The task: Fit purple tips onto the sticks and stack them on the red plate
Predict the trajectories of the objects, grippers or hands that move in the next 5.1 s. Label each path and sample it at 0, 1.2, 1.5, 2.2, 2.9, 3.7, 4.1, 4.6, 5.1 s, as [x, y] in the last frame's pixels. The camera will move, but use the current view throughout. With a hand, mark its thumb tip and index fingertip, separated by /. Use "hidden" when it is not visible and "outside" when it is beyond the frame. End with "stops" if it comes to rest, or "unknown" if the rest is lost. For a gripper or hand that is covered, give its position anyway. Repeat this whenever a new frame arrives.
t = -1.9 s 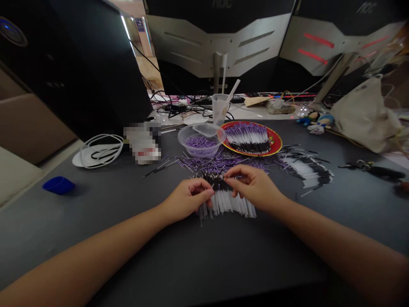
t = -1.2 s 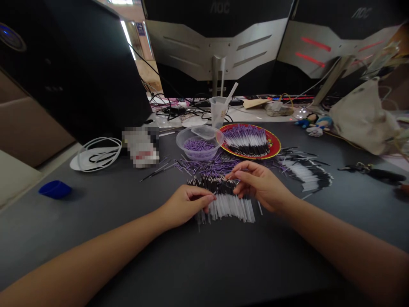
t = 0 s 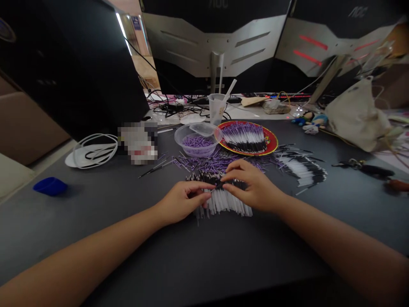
clear stick with black end: [215, 188] [214, 195] [209, 178] [237, 170] [251, 138] hidden hidden hidden hidden
clear stick with black end: hidden hidden hidden hidden hidden hidden [188, 186] [180, 188] [186, 184]
purple tip: [222, 182] [221, 182] [220, 182] [240, 160] [255, 130] hidden hidden hidden hidden
left hand: [212, 196]/[216, 189] [211, 199]/[213, 196] [199, 176]/[199, 173] [197, 178]/[192, 181] [197, 186]/[184, 190] [195, 177]/[187, 186] [189, 166]/[189, 174] [189, 165]/[191, 165] [193, 170]/[196, 172]
right hand: [226, 186]/[221, 180] [222, 196]/[218, 196] [226, 187]/[221, 183] [236, 161]/[237, 166] [254, 134]/[255, 135] [252, 176]/[252, 177] [253, 174]/[252, 177] [243, 175]/[241, 174] [238, 175]/[238, 178]

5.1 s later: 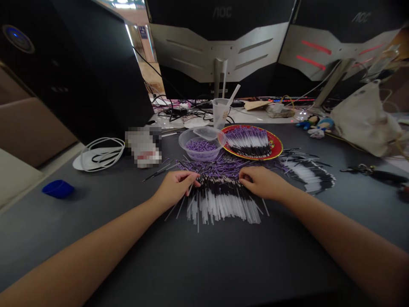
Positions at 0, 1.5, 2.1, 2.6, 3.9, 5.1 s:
clear stick with black end: [190, 188] [197, 183] [217, 186] [216, 187] [218, 195] [217, 195]
purple tip: hidden [244, 169] [231, 182] [231, 181] hidden hidden
left hand: [197, 174]/[200, 176] [198, 184]/[203, 178] [203, 195]/[209, 191] [204, 196]/[210, 191] [210, 201]/[210, 198] [210, 199]/[214, 198]
right hand: [242, 180]/[242, 183] [244, 174]/[241, 174] [235, 183]/[231, 183] [237, 182]/[232, 182] [235, 198]/[227, 196] [228, 195]/[225, 199]

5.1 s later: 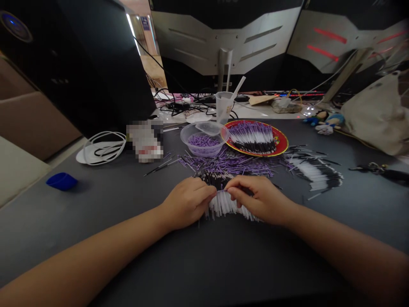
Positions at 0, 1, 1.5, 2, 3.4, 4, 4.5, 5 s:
clear stick with black end: [219, 191] [219, 189] [218, 186] [220, 185] [224, 189] [216, 184] [225, 184] [264, 134]
purple tip: hidden [230, 190] [232, 185] [232, 179] [228, 189] [227, 189] [253, 150] [269, 127]
left hand: [211, 195]/[216, 194] [209, 191]/[214, 186] [208, 194]/[215, 185] [207, 192]/[219, 187] [210, 200]/[223, 190] [206, 182]/[211, 179] [211, 195]/[219, 180] [204, 185]/[213, 179]
right hand: [230, 191]/[227, 195] [234, 193]/[231, 191] [234, 187]/[233, 184] [233, 176]/[237, 174] [231, 190]/[227, 187] [232, 196]/[227, 193] [233, 183]/[236, 188] [268, 127]/[267, 131]

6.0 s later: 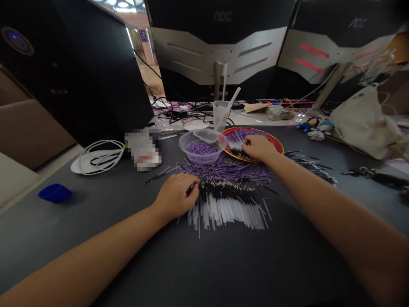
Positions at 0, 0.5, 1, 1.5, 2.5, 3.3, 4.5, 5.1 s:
clear stick with black end: hidden hidden hidden [201, 187] [198, 187] [219, 192] [218, 205] [218, 203]
purple tip: hidden hidden hidden hidden [236, 173] [241, 182] [222, 206] [223, 201]
left hand: [196, 186]/[199, 186] [199, 191]/[187, 196] [198, 193]/[190, 202] [203, 186]/[193, 195] [199, 183]/[203, 181] [209, 199]/[214, 195] [216, 207]/[218, 204] [215, 209]/[217, 207]
right hand: [244, 145]/[245, 147] [244, 152]/[249, 159] [246, 181]/[247, 184] [241, 179]/[239, 180] [243, 178]/[233, 174] [235, 189]/[240, 186] [225, 207]/[222, 204] [228, 201]/[226, 200]

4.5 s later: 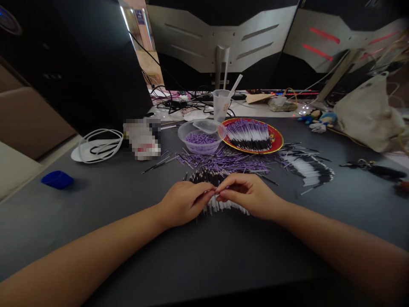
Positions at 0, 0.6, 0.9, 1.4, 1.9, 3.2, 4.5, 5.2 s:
clear stick with black end: [215, 193] [215, 191] [215, 190] [215, 189] [216, 189] [205, 181] [221, 170] [223, 170]
purple tip: [218, 193] [219, 188] hidden hidden hidden hidden [234, 164] [237, 162]
left hand: [212, 194]/[215, 192] [211, 196]/[214, 195] [211, 195]/[212, 195] [211, 195]/[212, 194] [211, 195]/[214, 195] [202, 172]/[204, 170] [203, 184]/[214, 172] [200, 186]/[214, 174]
right hand: [221, 194]/[218, 191] [224, 188]/[222, 188] [227, 192]/[221, 191] [229, 195]/[221, 192] [229, 194]/[222, 191] [218, 201]/[215, 192] [237, 161]/[242, 157] [240, 162]/[243, 156]

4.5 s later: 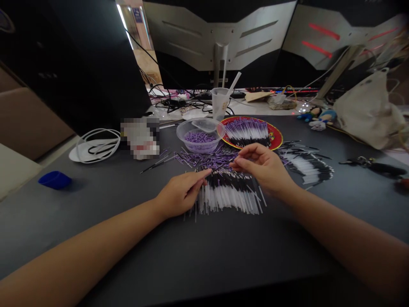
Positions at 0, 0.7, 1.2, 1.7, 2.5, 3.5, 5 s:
clear stick with black end: [219, 169] [221, 168] [219, 180] [210, 180] [213, 184] [255, 133] hidden
purple tip: [233, 163] [235, 161] [222, 178] [219, 186] hidden [260, 126] hidden
left hand: [201, 183]/[212, 170] [198, 185]/[212, 173] [203, 190]/[216, 181] [202, 178]/[207, 175] [207, 184]/[214, 179] [194, 174]/[197, 176] [193, 182]/[187, 190]
right hand: [236, 160]/[241, 156] [238, 160]/[241, 154] [226, 184]/[221, 183] [223, 192]/[216, 186] [217, 193]/[212, 190] [258, 128]/[258, 127] [253, 169]/[251, 169]

